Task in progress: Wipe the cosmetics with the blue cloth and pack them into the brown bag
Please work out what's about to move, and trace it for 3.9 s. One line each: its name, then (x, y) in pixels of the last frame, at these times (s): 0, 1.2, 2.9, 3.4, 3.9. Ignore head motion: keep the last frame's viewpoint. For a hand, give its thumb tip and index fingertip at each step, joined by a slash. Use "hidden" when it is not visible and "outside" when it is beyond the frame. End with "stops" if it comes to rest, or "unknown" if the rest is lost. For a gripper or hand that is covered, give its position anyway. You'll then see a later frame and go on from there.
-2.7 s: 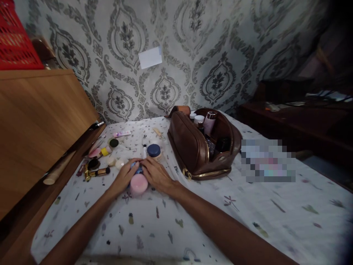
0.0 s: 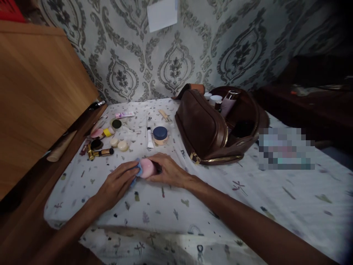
pink round-capped container: (148, 168) (150, 165) (145, 161) (150, 166) (177, 139)
left hand: (132, 178)/(142, 170) (149, 175)/(145, 154) (147, 172)/(145, 159) (138, 164)/(136, 156) unknown
right hand: (144, 180)/(144, 167) (149, 175)/(144, 156) (146, 171)/(143, 153) (144, 179)/(144, 154) (176, 143)/(170, 124)

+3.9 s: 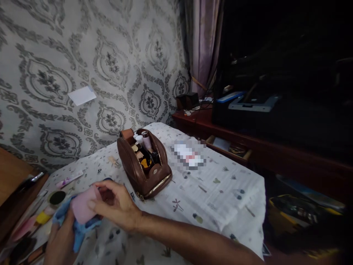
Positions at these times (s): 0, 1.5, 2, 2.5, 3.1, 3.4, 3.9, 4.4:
blue cloth: hidden (123, 184) (122, 183) (123, 182) (122, 184) (123, 183) (111, 199) (53, 218)
pink round-capped container: (87, 205) (137, 157) hidden hidden (141, 169) (141, 169) hidden hidden
right hand: (79, 213)/(88, 187) (138, 160)/(136, 156) (141, 174)/(138, 169) (143, 174)/(141, 171) (137, 160)/(139, 160) (139, 153)/(144, 158) (136, 186)/(127, 181) (116, 221)/(108, 226)

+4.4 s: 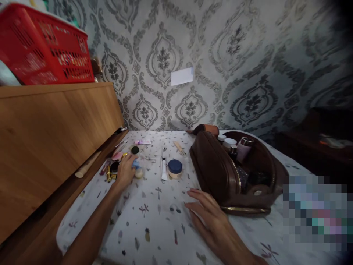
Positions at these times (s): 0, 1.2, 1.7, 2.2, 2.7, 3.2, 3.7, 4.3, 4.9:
blue cloth: (136, 163) (120, 147) (149, 185) (162, 167) (149, 171) (151, 178) (149, 179) stops
shiny rose-gold tube: (119, 149) (129, 144) (159, 180) (165, 184) (167, 192) (172, 207) (166, 199) (172, 204) (174, 205)
left hand: (130, 166)/(139, 158) (120, 150)/(124, 148) (142, 184)/(151, 178) (162, 169)/(164, 159) (154, 166)/(154, 170) (156, 175)/(152, 180) (155, 174)/(152, 179) (149, 172)/(160, 171) (155, 169)/(158, 179)
right hand: (196, 209)/(186, 207) (169, 197)/(163, 196) (166, 195)/(163, 192) (159, 200)/(162, 180) (170, 194)/(167, 180) (168, 202)/(162, 201) (165, 211)/(160, 192) (171, 192)/(164, 198) (169, 190)/(164, 190)

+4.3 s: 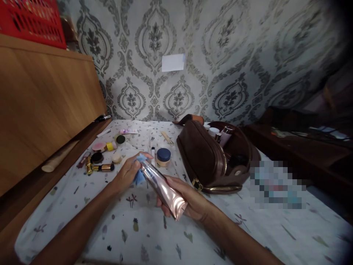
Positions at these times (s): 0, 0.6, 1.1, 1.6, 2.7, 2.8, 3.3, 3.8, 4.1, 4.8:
blue cloth: (140, 169) (140, 169) (141, 169) (139, 170) (147, 170) (148, 170) (155, 177) (154, 178) (157, 175) (141, 182)
shiny rose-gold tube: (163, 191) (164, 191) (157, 181) (159, 196) (156, 190) (156, 190) (157, 190) (162, 174) (163, 172) (147, 186)
left hand: (140, 158)/(151, 158) (146, 156)/(148, 167) (146, 155)/(147, 166) (143, 153)/(148, 163) unknown
right hand: (165, 177)/(156, 185) (161, 176)/(155, 177) (156, 193)/(157, 176) (160, 186)/(151, 180) (155, 196)/(152, 175) (155, 195)/(153, 172) (152, 198)/(158, 170) (166, 172)/(163, 162) (164, 176)/(161, 167) (163, 177)/(163, 170)

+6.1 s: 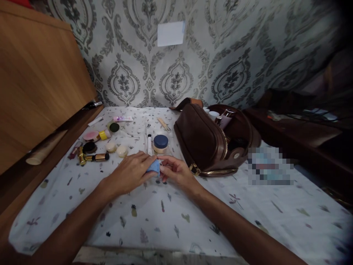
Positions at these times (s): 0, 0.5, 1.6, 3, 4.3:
blue cloth: (154, 167) (138, 167) (150, 168) (152, 161) (188, 156)
shiny rose-gold tube: (161, 166) (151, 168) (159, 168) (161, 160) (215, 136)
left hand: (157, 171)/(157, 160) (140, 171)/(141, 168) (151, 175)/(151, 162) (153, 163)/(156, 151) (205, 156)/(192, 169)
right hand: (159, 168)/(155, 158) (159, 163)/(159, 164) (159, 159)/(163, 169) (167, 156)/(167, 156) (245, 160)/(235, 172)

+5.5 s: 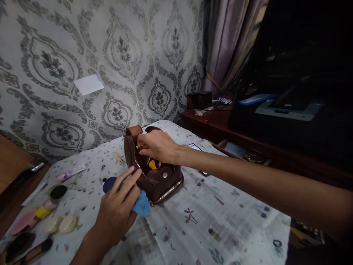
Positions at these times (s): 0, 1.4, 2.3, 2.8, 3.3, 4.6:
blue cloth: (141, 204) (143, 204) (129, 216) (107, 210) (103, 211) (84, 215)
small white tube with black cap: (104, 185) (104, 185) (104, 185) (104, 185) (101, 192) hidden
left hand: (129, 198)/(140, 193) (127, 200)/(139, 196) (119, 214)/(129, 208) (100, 217)/(107, 202) (95, 220)/(99, 210) (79, 220)/(83, 212)

